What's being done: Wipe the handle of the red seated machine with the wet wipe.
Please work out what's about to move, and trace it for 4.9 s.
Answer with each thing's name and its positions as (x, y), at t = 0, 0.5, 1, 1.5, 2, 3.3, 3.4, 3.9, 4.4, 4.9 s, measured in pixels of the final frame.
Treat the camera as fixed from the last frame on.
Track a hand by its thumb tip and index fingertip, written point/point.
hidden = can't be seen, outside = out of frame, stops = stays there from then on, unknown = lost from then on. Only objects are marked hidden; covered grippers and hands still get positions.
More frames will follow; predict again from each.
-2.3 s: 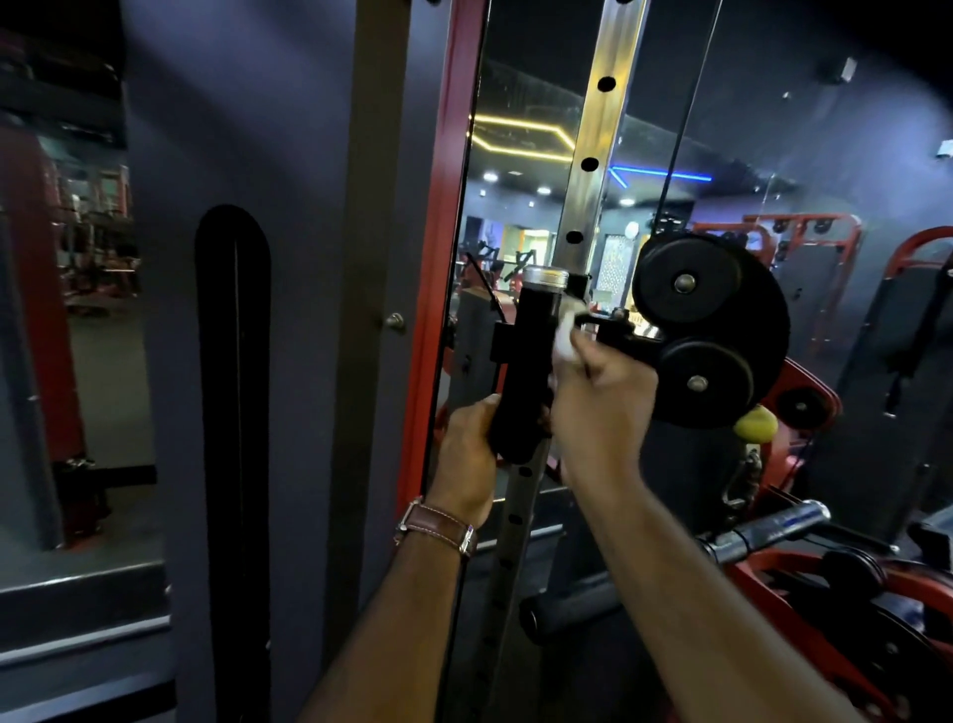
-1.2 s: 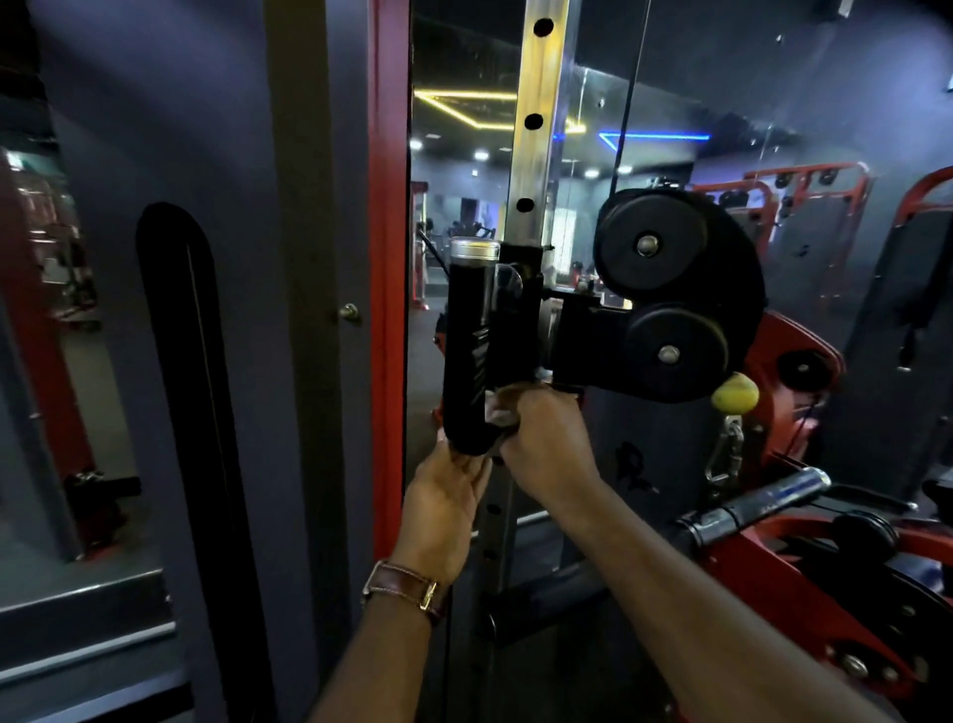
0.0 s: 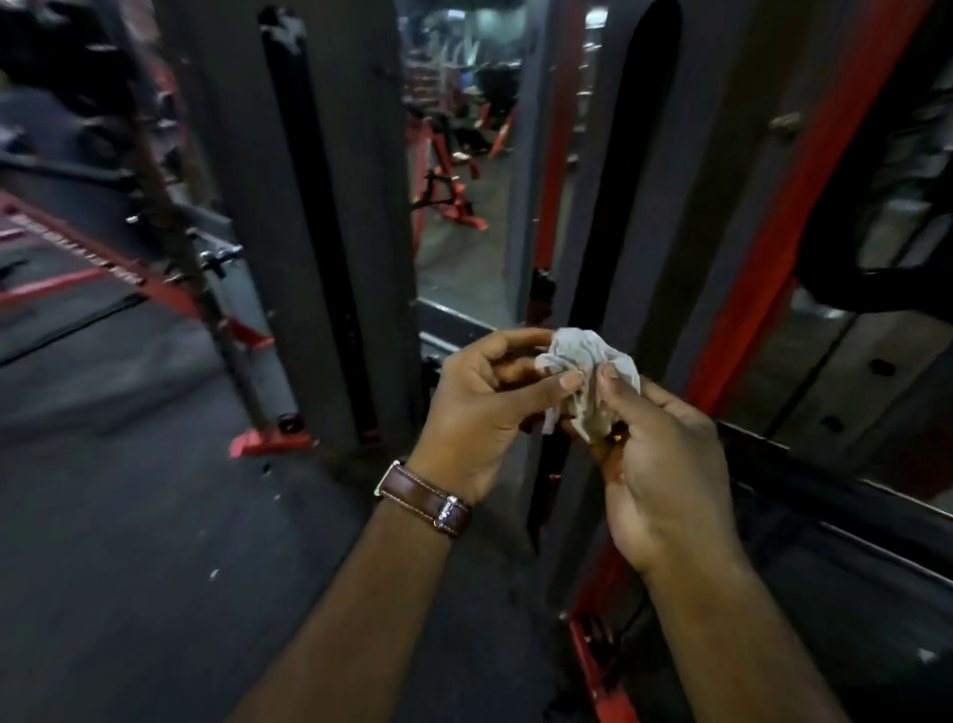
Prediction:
white wet wipe: (587, 373) (53, 496) outside hidden hidden hidden hidden hidden hidden hidden
left hand: (552, 385)/(541, 348) (11, 539)/outside outside unknown
right hand: (593, 373)/(570, 363) (83, 440)/(78, 460) outside unknown

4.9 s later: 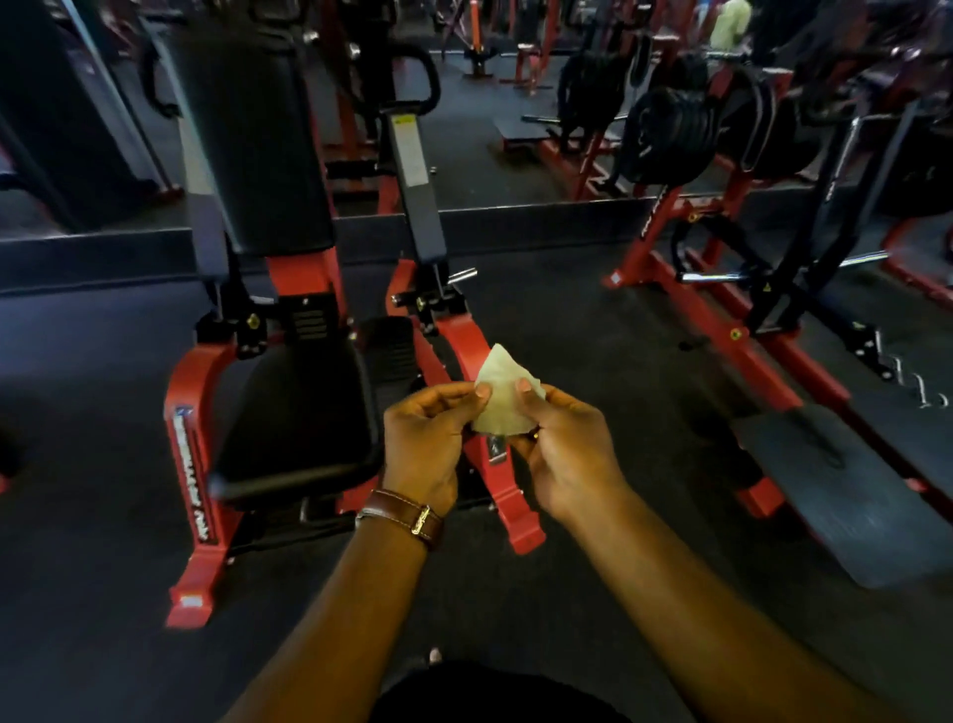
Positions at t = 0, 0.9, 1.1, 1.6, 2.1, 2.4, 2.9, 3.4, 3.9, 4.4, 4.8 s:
white wet wipe: (505, 392) (564, 160) (533, 141) (469, 104) (423, 88) (427, 90) (424, 91) (432, 113) (424, 101) (432, 93) (429, 92)
left hand: (484, 396)/(479, 391) (554, 160)/(546, 152) (526, 143)/(519, 138) (460, 109)/(462, 102) (426, 101)/(416, 98) (417, 106)/(412, 101) (421, 96)/(416, 101) (419, 101)/(418, 101) (420, 103)/(417, 102) (423, 95)/(417, 108) (419, 93)/(416, 107)
right hand: (516, 388)/(504, 392) (565, 150)/(560, 150) (536, 132)/(529, 135) (466, 105)/(466, 103) (425, 92)/(420, 96) (430, 84)/(431, 96) (425, 98)/(420, 100) (426, 117)/(423, 111) (430, 111)/(426, 100) (434, 98)/(432, 98) (430, 99)/(428, 103)

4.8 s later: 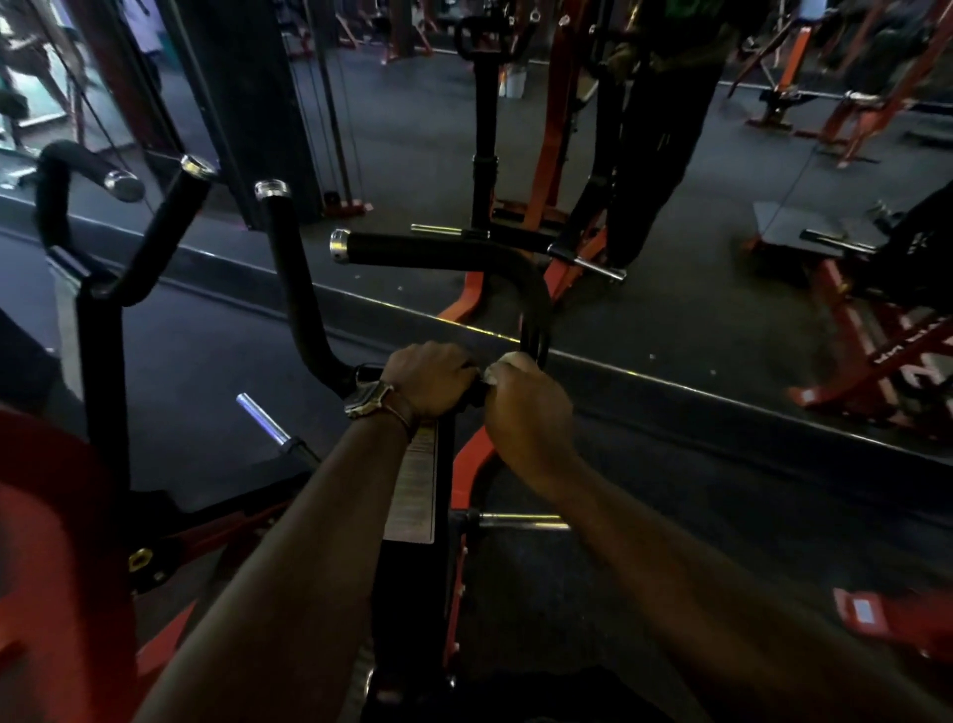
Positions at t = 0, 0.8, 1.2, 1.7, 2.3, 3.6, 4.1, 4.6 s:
white wet wipe: (506, 365) (500, 393) (546, 368) (540, 376) (527, 317) (555, 323) (562, 341) (539, 337)
left hand: (479, 363)/(470, 379) (485, 365)/(482, 374) (488, 360)/(483, 370) (486, 368)/(480, 383) (499, 363)/(502, 380) (517, 365)/(515, 365) (518, 362)/(507, 366) (512, 332)/(523, 340)
right hand: (498, 387)/(494, 388) (490, 422)/(490, 388) (534, 368)/(524, 358) (532, 374)/(520, 361) (526, 340)/(528, 307) (540, 323)/(520, 320) (550, 336)/(543, 322) (542, 358)/(552, 324)

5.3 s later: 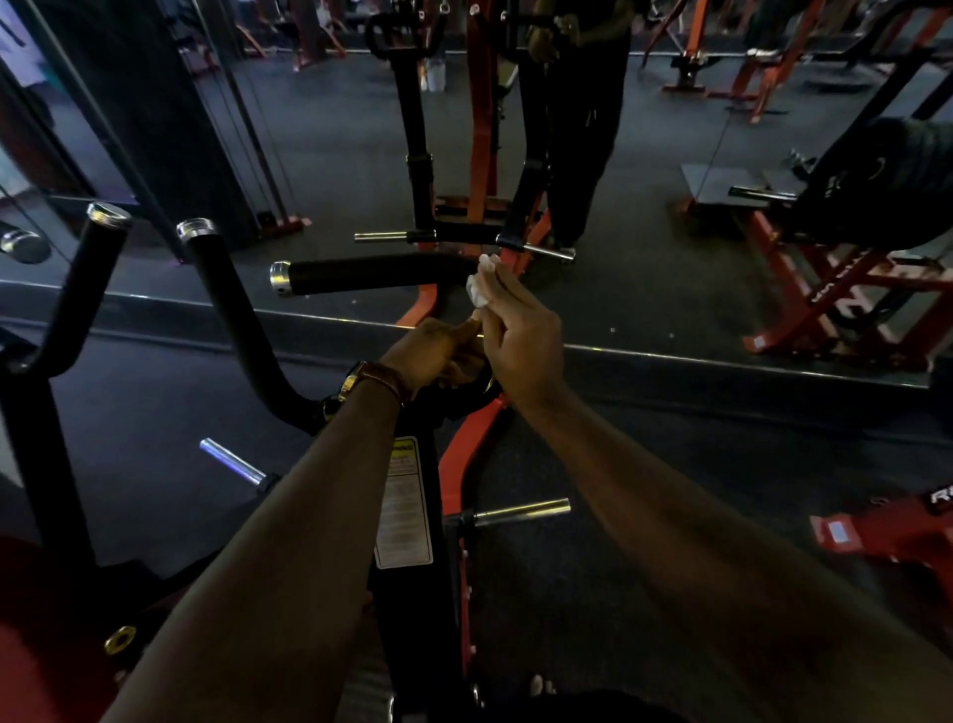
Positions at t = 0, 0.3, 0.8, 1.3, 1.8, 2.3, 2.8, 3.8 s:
white wet wipe: (479, 283) (486, 294) (503, 283) (483, 252) (446, 251) (482, 292) (466, 252) (386, 283)
left hand: (482, 311)/(495, 349) (486, 313)/(493, 353) (474, 351)/(476, 368) (463, 352)/(474, 365) (455, 338)/(468, 342) (420, 294)/(436, 302) (397, 282)/(422, 293) (363, 282)/(398, 296)
right hand: (490, 311)/(488, 272) (496, 311)/(495, 279) (497, 293)/(476, 290) (482, 252)/(460, 264) (462, 272)/(457, 242) (484, 303)/(487, 272) (462, 251)/(447, 264) (409, 284)/(386, 264)

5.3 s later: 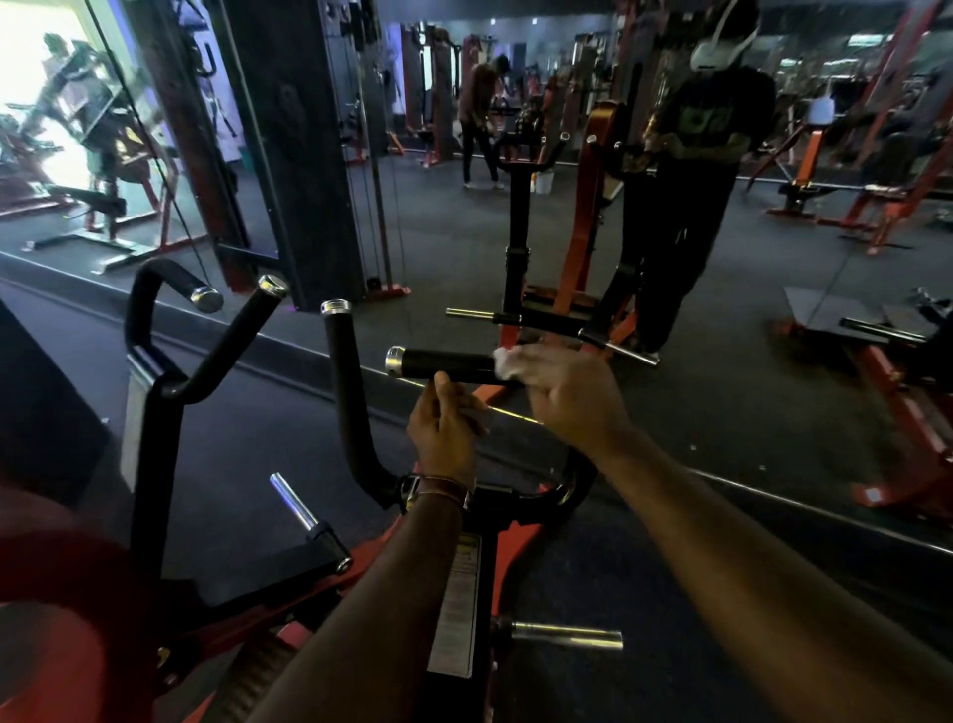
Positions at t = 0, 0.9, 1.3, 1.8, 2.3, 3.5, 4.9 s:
white wet wipe: (508, 362) (486, 351) (460, 356) (425, 362) hidden hidden (451, 344)
left hand: (439, 377)/(464, 388) (429, 373)/(455, 394) (427, 374)/(453, 394) (415, 378)/(436, 379) (409, 379)/(434, 373) (398, 378)/(418, 370) (404, 382)/(416, 381)
right hand: (519, 370)/(503, 360) (487, 353)/(487, 344) (503, 360)/(495, 384) (432, 359)/(427, 356) (444, 391)/(429, 364) (429, 342)/(439, 353) (452, 342)/(450, 349)

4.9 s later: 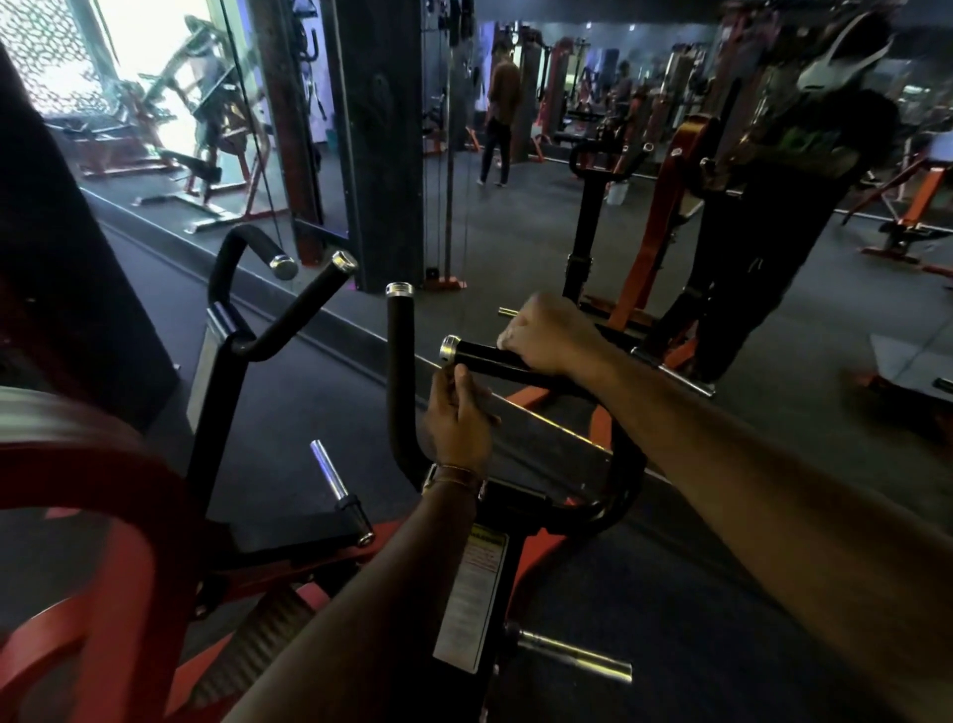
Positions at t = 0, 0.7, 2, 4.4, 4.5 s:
white wet wipe: (506, 341) hidden hidden (413, 442) (421, 450)
left hand: (454, 372)/(466, 372) (451, 375)/(469, 383) (471, 409)/(475, 401) (458, 486)/(451, 482) (460, 481)/(456, 481)
right hand: (507, 339)/(504, 346) (469, 332)/(469, 341) (434, 339)/(437, 338) (419, 437)/(419, 439) (427, 443)/(427, 444)

